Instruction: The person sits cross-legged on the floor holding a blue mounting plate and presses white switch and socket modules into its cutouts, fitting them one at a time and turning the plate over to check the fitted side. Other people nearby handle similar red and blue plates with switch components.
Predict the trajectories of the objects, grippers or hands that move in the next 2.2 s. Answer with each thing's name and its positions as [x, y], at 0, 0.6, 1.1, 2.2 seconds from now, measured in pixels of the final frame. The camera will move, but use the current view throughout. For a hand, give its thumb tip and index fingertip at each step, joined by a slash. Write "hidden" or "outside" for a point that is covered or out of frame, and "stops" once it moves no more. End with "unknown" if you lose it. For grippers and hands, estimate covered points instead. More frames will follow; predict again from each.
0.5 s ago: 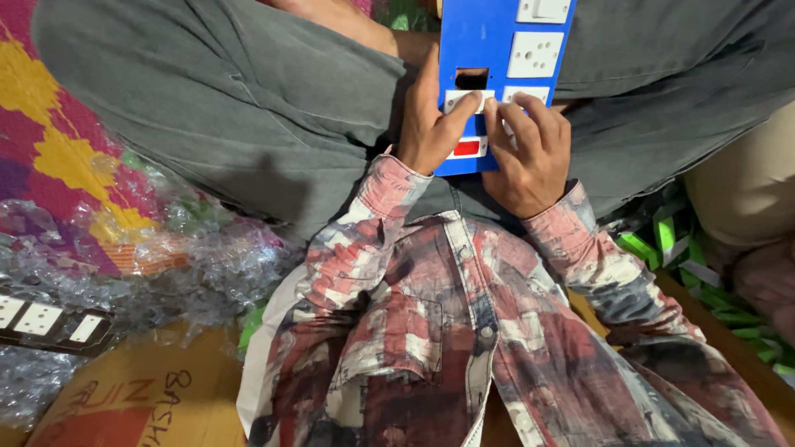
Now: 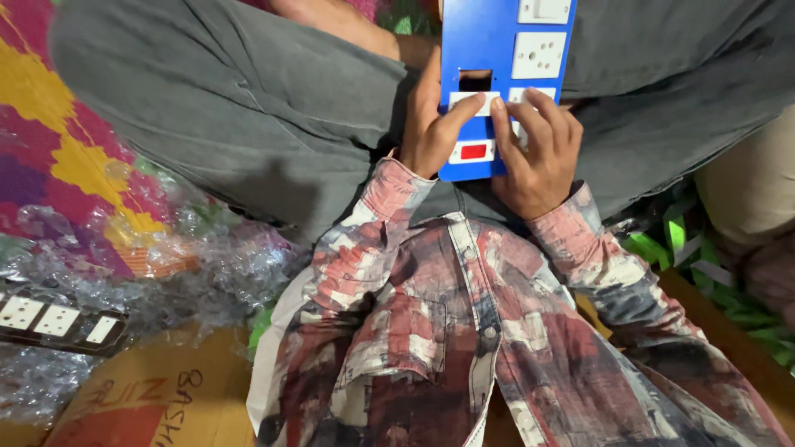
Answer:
blue mounting plate with white switches: [503, 56] [549, 78] [435, 83] [422, 57]
left hand: [481, 92]/[472, 52] [422, 172]/[390, 45] [467, 149]/[469, 111] [452, 139]/[441, 118]
right hand: [503, 144]/[496, 103] [647, 129]/[611, 87] [507, 135]/[493, 107] [507, 101]/[512, 77]

